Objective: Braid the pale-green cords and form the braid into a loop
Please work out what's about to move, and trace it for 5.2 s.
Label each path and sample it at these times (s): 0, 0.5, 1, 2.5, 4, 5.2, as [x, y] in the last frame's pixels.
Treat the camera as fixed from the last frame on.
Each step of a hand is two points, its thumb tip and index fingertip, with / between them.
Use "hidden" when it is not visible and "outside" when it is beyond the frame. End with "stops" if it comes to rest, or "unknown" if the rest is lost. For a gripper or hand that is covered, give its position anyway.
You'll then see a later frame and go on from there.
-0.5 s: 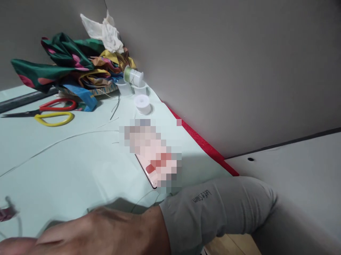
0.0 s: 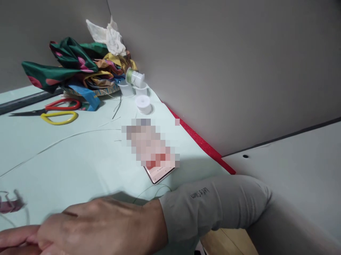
pale-green braiding cords: [27, 216] [40, 254] outside outside outside outside
right hand: outside [48, 254]/outside [1, 228]/[7, 241] [3, 222]/outside outside [13, 220]/[8, 234]

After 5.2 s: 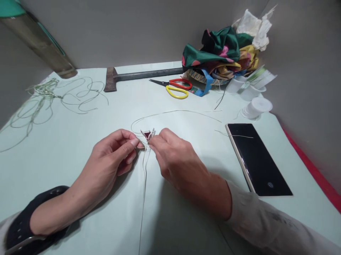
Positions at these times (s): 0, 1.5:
right hand: [157, 147]/[149, 153] [162, 145]/[157, 151]

